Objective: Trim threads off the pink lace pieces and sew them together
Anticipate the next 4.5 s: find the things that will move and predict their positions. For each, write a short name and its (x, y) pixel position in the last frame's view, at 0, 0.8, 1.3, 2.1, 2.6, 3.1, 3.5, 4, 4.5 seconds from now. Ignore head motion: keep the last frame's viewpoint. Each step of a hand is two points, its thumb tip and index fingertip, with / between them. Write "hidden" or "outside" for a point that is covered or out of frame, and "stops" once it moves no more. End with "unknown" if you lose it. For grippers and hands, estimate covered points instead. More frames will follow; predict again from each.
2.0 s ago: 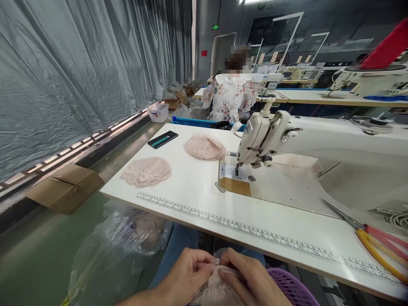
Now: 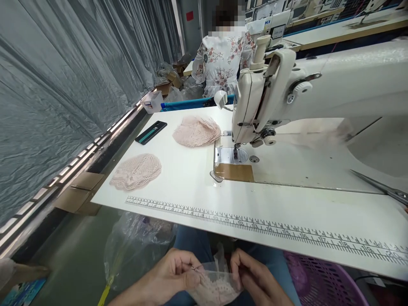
pink lace piece with mesh lining: (215, 283) (218, 294) (214, 292) (215, 295) (214, 300) (207, 300) (215, 303) (211, 304) outside
left hand: (204, 273)/(206, 279) (207, 287)/(201, 290) (212, 305)/(203, 298) (209, 303)/(204, 303) (206, 290)/(207, 295) outside/(202, 298) outside outside/(199, 303) outside
right hand: (235, 270)/(239, 287) outside (225, 305)/outside (223, 303)/(229, 303) outside outside outside outside outside

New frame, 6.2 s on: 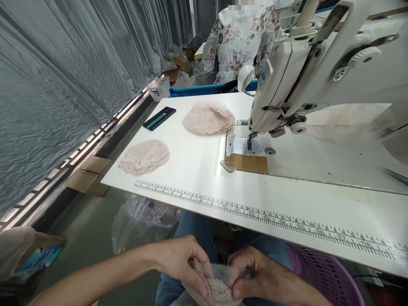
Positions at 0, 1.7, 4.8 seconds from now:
pink lace piece with mesh lining: (219, 286) (228, 290) hidden
left hand: (215, 303)/(215, 292) (219, 288)/(217, 286) (259, 267)/(246, 252)
right hand: (235, 304)/(233, 299) (241, 300)/(244, 305) unknown

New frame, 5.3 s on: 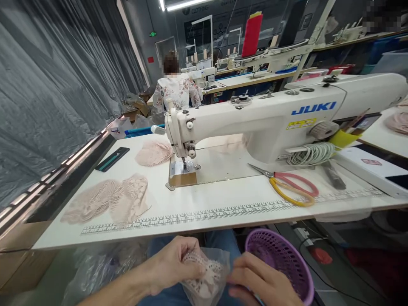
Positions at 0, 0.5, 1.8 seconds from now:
pink lace piece with mesh lining: (207, 274) (208, 274) (198, 292)
left hand: (213, 274)/(197, 266) (215, 271)/(196, 265) (204, 287)/(188, 295)
right hand: (228, 280)/(224, 285) (233, 264)/(231, 275) outside

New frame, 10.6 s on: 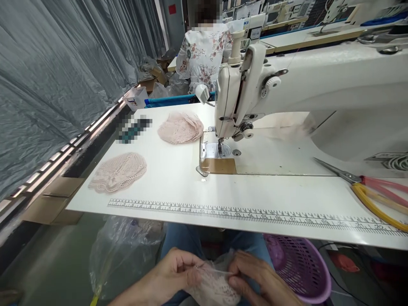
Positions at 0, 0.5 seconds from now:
pink lace piece with mesh lining: (215, 283) (211, 293)
left hand: (204, 274)/(214, 276) (194, 280)/(199, 286)
right hand: (230, 276)/(234, 289) outside/(216, 297)

